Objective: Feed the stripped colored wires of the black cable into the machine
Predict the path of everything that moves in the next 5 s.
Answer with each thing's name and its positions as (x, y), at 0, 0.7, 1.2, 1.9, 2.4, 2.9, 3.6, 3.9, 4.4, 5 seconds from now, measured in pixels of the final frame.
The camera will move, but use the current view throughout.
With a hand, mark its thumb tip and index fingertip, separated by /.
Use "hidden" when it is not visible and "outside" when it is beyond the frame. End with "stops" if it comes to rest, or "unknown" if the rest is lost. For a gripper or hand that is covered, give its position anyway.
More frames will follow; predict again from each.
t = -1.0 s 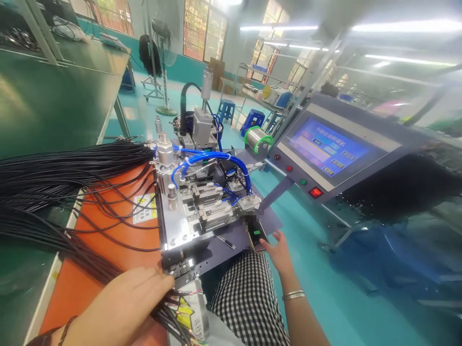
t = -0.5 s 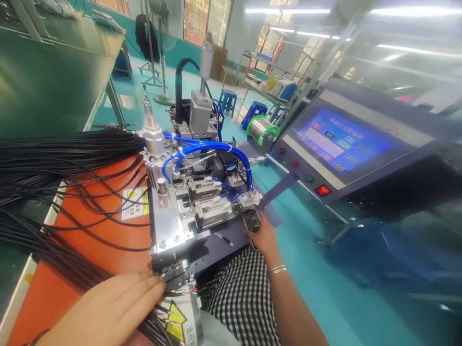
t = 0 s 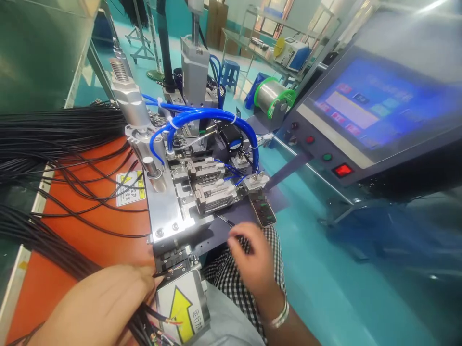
bundle of black cables with stripped colored wires: (61, 255) (54, 256) (57, 256) (65, 246) (70, 246) (77, 249) (73, 249) (72, 250) (74, 251) (66, 254)
left hand: (134, 293)/(154, 286) (145, 287)/(162, 270) (144, 283)/(164, 273) (144, 274)/(165, 259) (145, 273)/(168, 258) (148, 274)/(171, 258) (149, 276)/(184, 250) (145, 277)/(185, 251) stops
right hand: (234, 231)/(235, 224) (180, 262)/(179, 267) (175, 260)/(170, 256) (195, 250)/(193, 254) (194, 252)/(195, 255) (194, 246)/(190, 240) (192, 245)/(192, 247) (194, 246)/(192, 250) (194, 248)/(192, 253) (195, 252)/(190, 257)

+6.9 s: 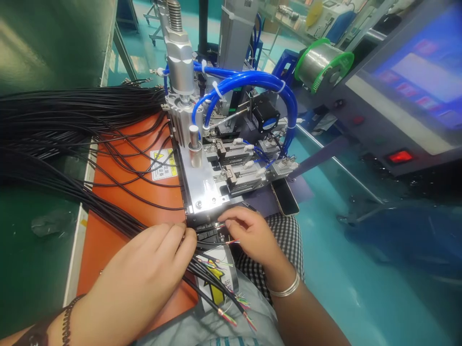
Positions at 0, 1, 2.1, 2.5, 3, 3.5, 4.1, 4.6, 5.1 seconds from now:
bundle of black cables with stripped colored wires: (108, 213) (95, 217) (91, 211) (94, 214) (98, 215) (103, 217) (106, 213) (117, 209) (123, 208)
left hand: (166, 254)/(191, 234) (162, 258)/(186, 235) (186, 243)/(195, 243) (174, 247)/(187, 256) (168, 252)/(183, 259) (174, 253)/(191, 261) (172, 248)/(204, 228) (184, 243)/(213, 231) (188, 244)/(211, 231)
right hand: (227, 223)/(218, 223) (218, 259)/(211, 263) (204, 262)/(195, 261) (221, 228)/(216, 229) (208, 238)/(202, 247) (209, 238)/(200, 247) (213, 226)/(215, 236) (222, 225)/(223, 231) (223, 226)/(223, 232)

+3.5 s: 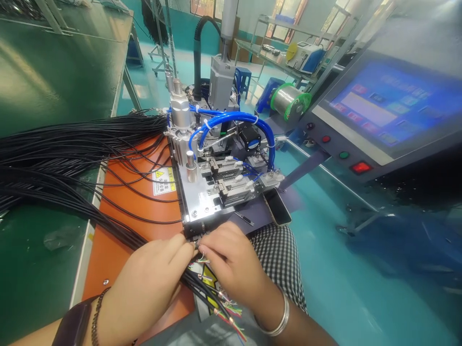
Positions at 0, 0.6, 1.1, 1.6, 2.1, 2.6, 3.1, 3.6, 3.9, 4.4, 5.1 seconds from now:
bundle of black cables with stripped colored wires: (115, 228) (117, 224) (127, 221) (131, 220) (133, 220) (131, 223) (127, 224) (126, 232) (119, 234) (106, 224) (110, 229)
left hand: (174, 260)/(188, 266) (172, 256)/(200, 237) (182, 251)/(208, 239) (186, 252)/(207, 240) (184, 256)/(209, 238) (183, 255)/(210, 237) (183, 259)/(198, 244) (168, 278)/(193, 246) (158, 286)/(189, 254) (160, 269)/(186, 249) (178, 262)/(192, 264)
right hand: (204, 244)/(196, 252) (209, 235)/(210, 244) (217, 235)/(218, 241) (218, 236)/(218, 242) (218, 235)/(216, 237) (219, 234)/(212, 229) (217, 232)/(214, 238) (215, 231)/(216, 232) (220, 236)/(215, 241) (206, 286)/(187, 287) (208, 251)/(209, 256)

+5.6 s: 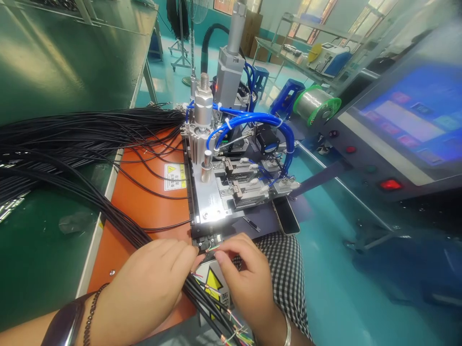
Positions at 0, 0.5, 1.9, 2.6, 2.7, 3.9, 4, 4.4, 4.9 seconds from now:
bundle of black cables with stripped colored wires: (121, 222) (124, 225) (130, 217) (134, 220) (132, 222) (127, 224) (127, 227) (124, 224) (121, 214)
left hand: (191, 261)/(191, 276) (185, 263)/(192, 273) (191, 254)/(217, 240) (186, 257)/(219, 239) (186, 257)/(218, 238) (178, 270)/(197, 251) (173, 273)/(197, 250) (176, 270)/(191, 265) (173, 254)/(190, 244)
right hand: (218, 254)/(213, 256) (214, 257)/(208, 265) (224, 239)/(225, 244) (226, 237)/(223, 238) (226, 236)/(223, 236) (222, 233)/(223, 239) (223, 234)/(223, 235) (221, 266)/(211, 256) (210, 254)/(205, 259)

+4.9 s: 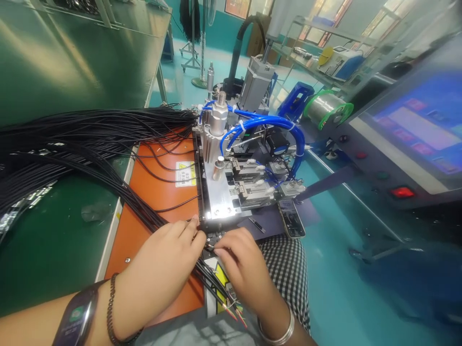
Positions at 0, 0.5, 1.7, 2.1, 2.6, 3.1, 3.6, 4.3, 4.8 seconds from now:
bundle of black cables with stripped colored wires: (137, 206) (132, 204) (139, 213) (138, 211) (145, 214) stops
left hand: (183, 247)/(199, 238) (185, 248)/(201, 237) (205, 250)/(207, 259) (192, 250)/(203, 257) (196, 251)/(203, 263) (190, 259)/(205, 264) (205, 266)/(220, 251) (191, 249)/(216, 238) (203, 246)/(226, 237)
right hand: (219, 249)/(214, 254) (225, 247)/(220, 254) (235, 248)/(230, 241) (228, 252)/(224, 245) (226, 251)/(218, 247) (226, 245)/(225, 254) (224, 245)/(230, 257) (228, 240)/(223, 242) (235, 238)/(235, 242)

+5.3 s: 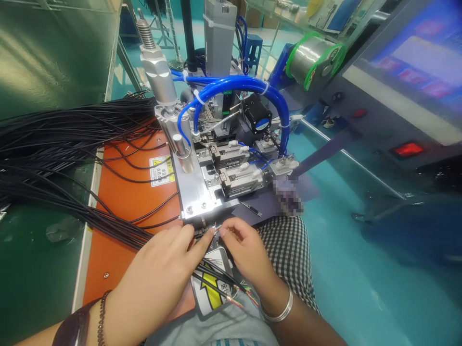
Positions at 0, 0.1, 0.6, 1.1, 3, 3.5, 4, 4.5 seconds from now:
left hand: (189, 257)/(213, 230) (186, 256)/(212, 231) (181, 261)/(213, 230) (184, 253)/(202, 239) unknown
right hand: (221, 229)/(219, 233) (221, 229)/(219, 234) (219, 225)/(218, 231) (219, 225)/(215, 227) (297, 199)/(299, 195) (292, 196)/(290, 191) (295, 199)/(294, 192) (291, 194)/(287, 187)

